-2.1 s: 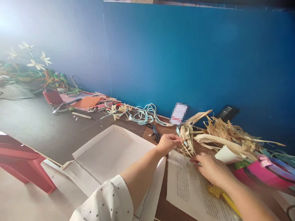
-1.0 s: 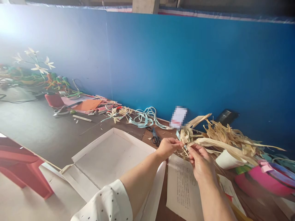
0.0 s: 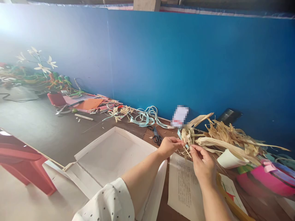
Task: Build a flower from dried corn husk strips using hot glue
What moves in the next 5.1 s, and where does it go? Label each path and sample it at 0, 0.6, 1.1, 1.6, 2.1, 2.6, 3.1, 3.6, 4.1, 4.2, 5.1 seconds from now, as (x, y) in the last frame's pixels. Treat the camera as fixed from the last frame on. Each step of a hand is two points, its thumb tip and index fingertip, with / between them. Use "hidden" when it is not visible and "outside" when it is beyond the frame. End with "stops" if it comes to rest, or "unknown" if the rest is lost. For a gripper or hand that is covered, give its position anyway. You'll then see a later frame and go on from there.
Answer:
right hand: (191, 147)/(191, 145) (191, 148)/(190, 147) (192, 147)/(190, 146) (194, 146)/(195, 143) (195, 146)/(196, 141) (196, 146)/(197, 140) (193, 146)/(196, 140) (193, 147)/(198, 139) (193, 148)/(198, 139) (192, 147)/(198, 139) (193, 147)/(194, 146)

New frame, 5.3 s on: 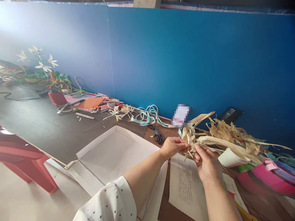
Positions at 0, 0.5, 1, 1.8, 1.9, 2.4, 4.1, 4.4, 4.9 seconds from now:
corn husk flower on a thin stem: (191, 146) (191, 146) (191, 145) (191, 144) (191, 144) (191, 144) (188, 140) (184, 137) (183, 137)
yellow hot glue gun: (237, 206) (237, 206) (237, 206) (237, 206) (237, 206) (237, 206) (226, 146) (201, 144) (200, 144)
left hand: (192, 145)/(189, 145) (192, 146)/(190, 145) (192, 146)/(190, 146) (192, 146)/(190, 145) (192, 146)/(190, 145) (191, 146)/(189, 146) (187, 139)/(186, 141) (185, 135)/(183, 137) (184, 134)/(182, 136)
right hand: (195, 145)/(196, 145) (194, 145)/(195, 145) (194, 145)/(195, 145) (195, 145)/(196, 145) (195, 145)/(196, 145) (194, 145)/(196, 145) (215, 149)/(217, 149) (194, 148)/(195, 146) (196, 147)/(195, 147)

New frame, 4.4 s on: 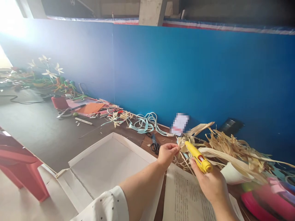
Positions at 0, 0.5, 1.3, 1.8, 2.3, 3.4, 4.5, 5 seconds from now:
yellow hot glue gun: (198, 157) (196, 158) (197, 163) (196, 164) (195, 164) (196, 164) hidden (224, 206)
right hand: (191, 161)/(192, 159) (192, 161)/(192, 160) (189, 166)/(194, 175) stops

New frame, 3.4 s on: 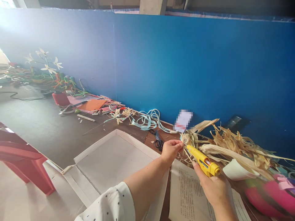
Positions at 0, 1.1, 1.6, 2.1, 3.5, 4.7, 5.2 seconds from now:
corn husk flower on a thin stem: (185, 145) (186, 145) (188, 146) (187, 147) (191, 150) (191, 150) (190, 147)
yellow hot glue gun: (203, 161) hidden (230, 202) (225, 203) stops
left hand: (186, 142)/(185, 145) (185, 142)/(185, 145) (186, 144)/(186, 147) (187, 146)/(187, 148) (192, 150)/(190, 150) (191, 153)/(189, 152) (190, 149)/(187, 149)

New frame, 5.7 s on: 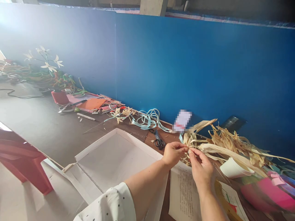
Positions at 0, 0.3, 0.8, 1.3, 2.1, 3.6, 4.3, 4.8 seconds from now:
corn husk flower on a thin stem: (189, 146) (189, 146) (189, 147) (189, 145) (188, 148) (190, 145) (194, 153) (195, 153)
left hand: (190, 148)/(188, 148) (189, 149)/(188, 148) (188, 149)/(188, 149) (190, 147)/(188, 147) (187, 143)/(187, 144) (191, 150)/(188, 149) (192, 154)/(192, 152) (195, 155)/(194, 153)
right hand: (190, 150)/(190, 149) (190, 151)/(190, 149) (190, 151)/(189, 148) (187, 151)/(187, 148) (190, 151)/(190, 150) (188, 152)/(187, 149) (199, 150)/(196, 151) (199, 151)/(199, 154)

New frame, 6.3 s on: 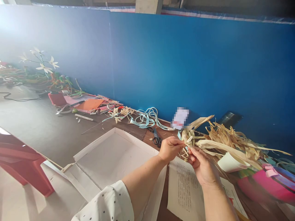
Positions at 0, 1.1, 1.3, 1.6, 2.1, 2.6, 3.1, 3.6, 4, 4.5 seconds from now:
right hand: (192, 149)/(190, 148) (196, 147)/(197, 143) (195, 148)/(190, 152) (194, 146)/(183, 152) (186, 148)/(183, 149) (183, 149)/(184, 156) (189, 148)/(189, 144) stops

